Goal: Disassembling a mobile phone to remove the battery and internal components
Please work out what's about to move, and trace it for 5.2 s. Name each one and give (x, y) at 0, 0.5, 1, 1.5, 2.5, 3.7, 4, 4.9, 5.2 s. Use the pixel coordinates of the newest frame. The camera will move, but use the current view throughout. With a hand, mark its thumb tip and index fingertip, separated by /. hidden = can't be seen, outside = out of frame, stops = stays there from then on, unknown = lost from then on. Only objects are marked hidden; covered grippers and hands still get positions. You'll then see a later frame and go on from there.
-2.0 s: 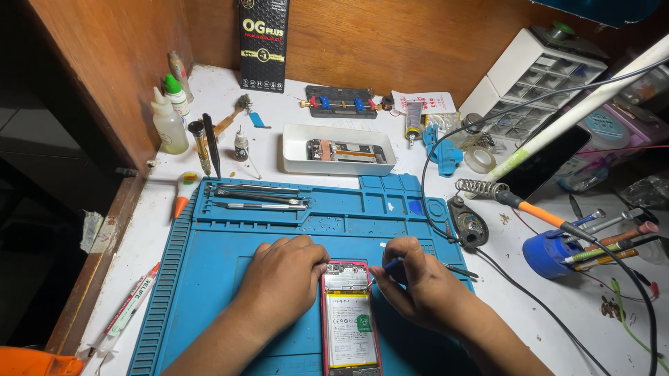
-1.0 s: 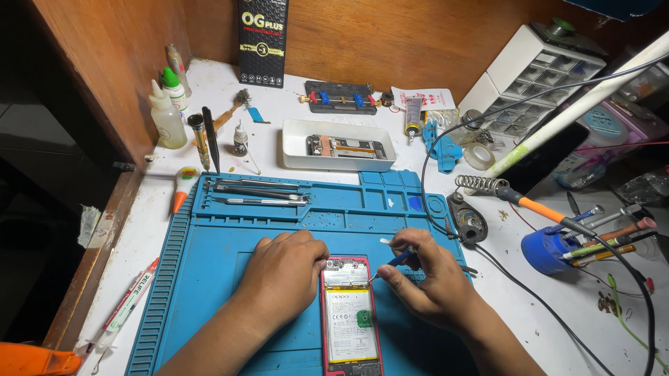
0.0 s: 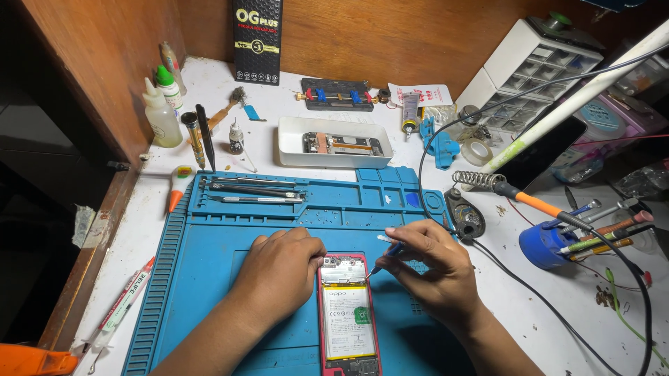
right hand: (384, 265)/(387, 232) (392, 256)/(389, 221) (394, 257)/(391, 222) (389, 258)/(387, 241) (385, 268)/(390, 237) (388, 262)/(393, 219) (387, 266)/(391, 219) (382, 268)/(389, 222) (390, 264)/(396, 208)

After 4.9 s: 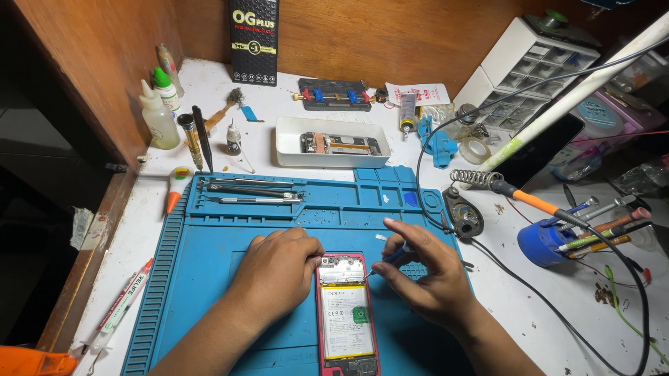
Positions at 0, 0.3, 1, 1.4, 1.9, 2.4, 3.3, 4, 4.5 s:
blue precision screwdriver: (392, 258) (389, 257) (395, 259) (394, 254) (421, 236) (416, 260) (407, 253) (445, 236) (474, 223)
left hand: (319, 259)/(322, 259) (319, 259)/(322, 260) (319, 258)/(322, 260) (319, 258)/(322, 260) (319, 260)/(321, 260) (320, 259)/(321, 258) (388, 297)/(377, 297) (364, 257)/(366, 251) (382, 208)/(390, 203)
right hand: (379, 268)/(385, 221) (387, 263)/(393, 207) (381, 266)/(382, 236) (383, 265)/(392, 209) (415, 243)/(413, 200) (408, 231)/(396, 220) (425, 224)/(420, 216) (456, 212)/(450, 201) (463, 206)/(447, 196)

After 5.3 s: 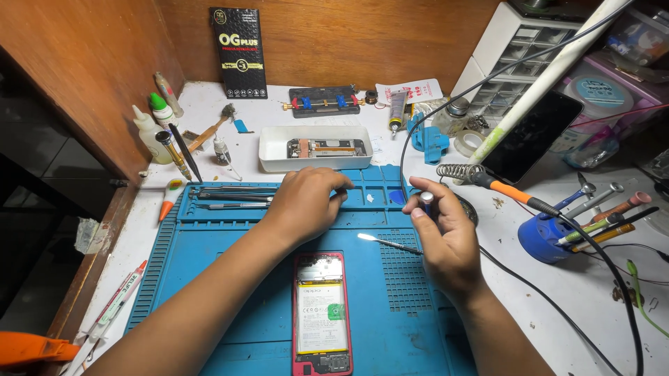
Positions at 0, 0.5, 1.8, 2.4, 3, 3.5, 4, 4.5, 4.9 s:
blue precision screwdriver: (426, 209) (360, 261) (329, 267) (319, 261) (305, 259) (302, 268) hidden hidden hidden
left hand: (341, 198)/(350, 189) (300, 281)/(306, 255) (293, 279)/(303, 258) (291, 279)/(300, 261) (293, 278)/(302, 261) (293, 277)/(302, 263) (295, 282)/(296, 271) stops
right hand: (418, 209)/(408, 185) (371, 249)/(345, 257) (328, 271)/(326, 265) (314, 266)/(315, 265) (295, 264)/(297, 263) (303, 268)/(344, 263) (314, 272)/(324, 277) (273, 279)/(300, 271) (283, 280)/(302, 276)

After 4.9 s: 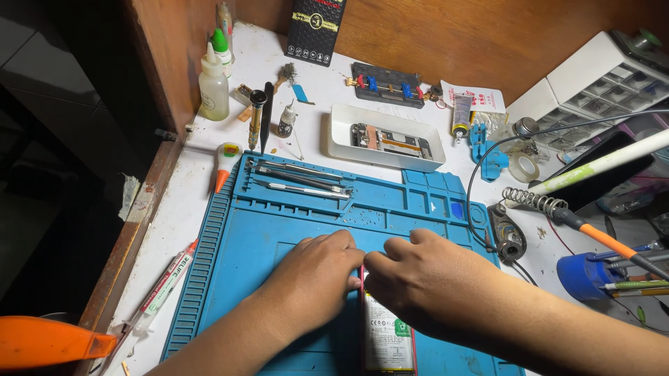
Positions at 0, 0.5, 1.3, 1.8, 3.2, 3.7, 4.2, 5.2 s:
blue precision screwdriver: hidden hidden hidden hidden (448, 298) (427, 264) (436, 242) (405, 251)
left hand: (362, 284)/(356, 275) (355, 281)/(355, 275) (356, 281)/(353, 272) (350, 273)/(349, 276) (361, 290)/(363, 286) (359, 264)/(363, 259) (366, 270)/(362, 267) (365, 267)/(358, 268)
right hand: (370, 292)/(387, 289) (368, 290)/(365, 284) (364, 293)/(367, 283) (377, 281)/(386, 277) (435, 304)/(434, 296) (427, 281)/(425, 262) (438, 240)/(426, 244) (402, 258)/(409, 225)

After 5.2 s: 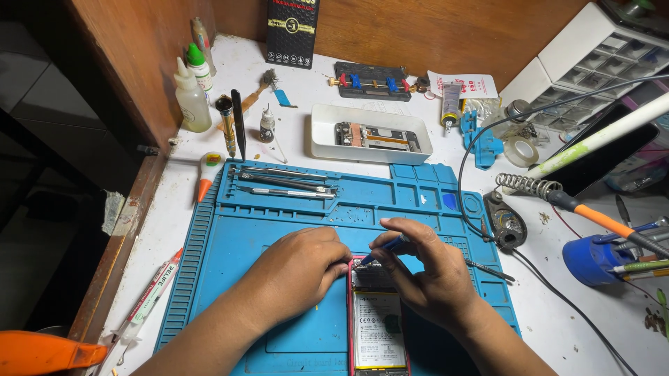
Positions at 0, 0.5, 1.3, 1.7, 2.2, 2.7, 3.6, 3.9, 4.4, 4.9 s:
blue precision screwdriver: (383, 249) (379, 253) (372, 258) (370, 253) (374, 252) (374, 249) (370, 253) (373, 254) (377, 253) (371, 258)
left hand: (349, 268)/(343, 269) (354, 264)/(354, 260) (369, 270)/(368, 261) (377, 268)/(381, 258) (381, 265)/(372, 256) (382, 264)/(374, 251) (371, 268)/(365, 260) (373, 265)/(384, 258) (374, 265)/(387, 256) (371, 270)/(368, 262)
right hand: (381, 256)/(384, 222) (361, 260)/(371, 234) (369, 265)/(369, 242) (377, 255)/(373, 237) (380, 250)/(377, 227) (376, 261)/(374, 233) (375, 257)/(372, 233) (387, 251)/(372, 235) (384, 251)/(383, 217) (385, 255)/(376, 228)

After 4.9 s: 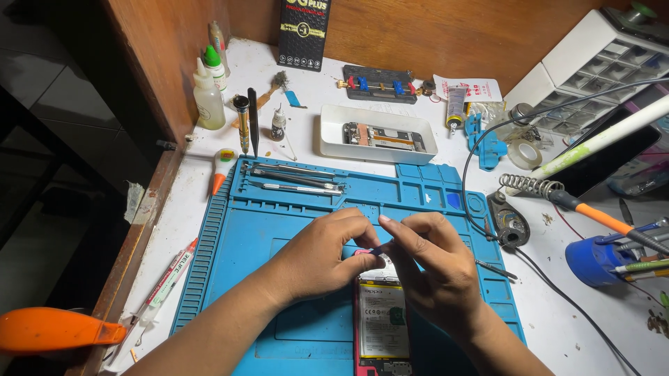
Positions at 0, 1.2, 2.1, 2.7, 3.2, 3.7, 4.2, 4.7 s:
blue precision screwdriver: (379, 249) (378, 247) (380, 245) (382, 246) (381, 246) (431, 234) (473, 324) (461, 362)
left hand: (379, 262)/(375, 254) (360, 253)/(387, 243) (380, 261)/(377, 254) (382, 259)/(389, 250) (374, 258)/(391, 247) (361, 220)/(370, 210) (357, 338)/(377, 259) (357, 334)/(377, 257)
right hand: (392, 246)/(385, 220) (398, 243)/(384, 231) (388, 251)/(381, 232) (394, 247)/(383, 232) (391, 248)/(382, 232) (448, 240)/(462, 212) (489, 338)/(485, 326) (483, 361)/(470, 363)

